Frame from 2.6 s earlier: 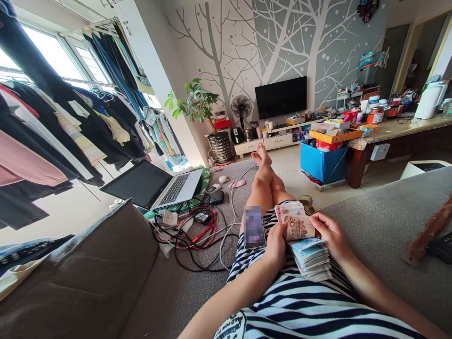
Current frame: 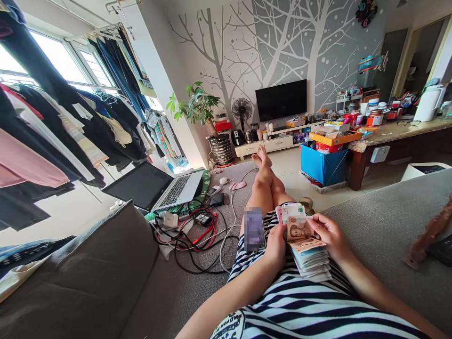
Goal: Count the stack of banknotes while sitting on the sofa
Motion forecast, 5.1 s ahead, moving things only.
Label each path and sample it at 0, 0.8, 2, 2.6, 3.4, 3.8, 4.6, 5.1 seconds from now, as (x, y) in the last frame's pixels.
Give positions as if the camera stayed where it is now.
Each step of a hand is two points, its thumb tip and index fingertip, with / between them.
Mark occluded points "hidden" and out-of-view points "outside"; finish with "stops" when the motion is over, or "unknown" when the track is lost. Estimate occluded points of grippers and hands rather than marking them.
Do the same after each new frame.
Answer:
left hand: (289, 224)/(294, 227) (290, 223)/(295, 223) (287, 220)/(290, 229) (288, 222)/(285, 236) (291, 225)/(293, 228) (294, 224)/(296, 226) (290, 222)/(291, 228) (286, 222)/(288, 228)

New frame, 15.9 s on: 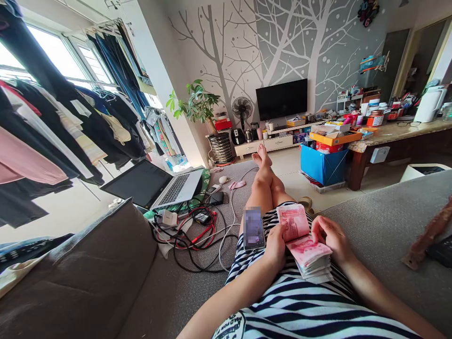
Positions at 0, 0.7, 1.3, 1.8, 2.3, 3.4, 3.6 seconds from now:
right hand: (318, 217)/(315, 235) (312, 217)/(314, 230) (311, 218)/(310, 226) (310, 218)/(311, 227) (311, 218)/(310, 228) (312, 218)/(311, 230) (316, 216)/(312, 231)

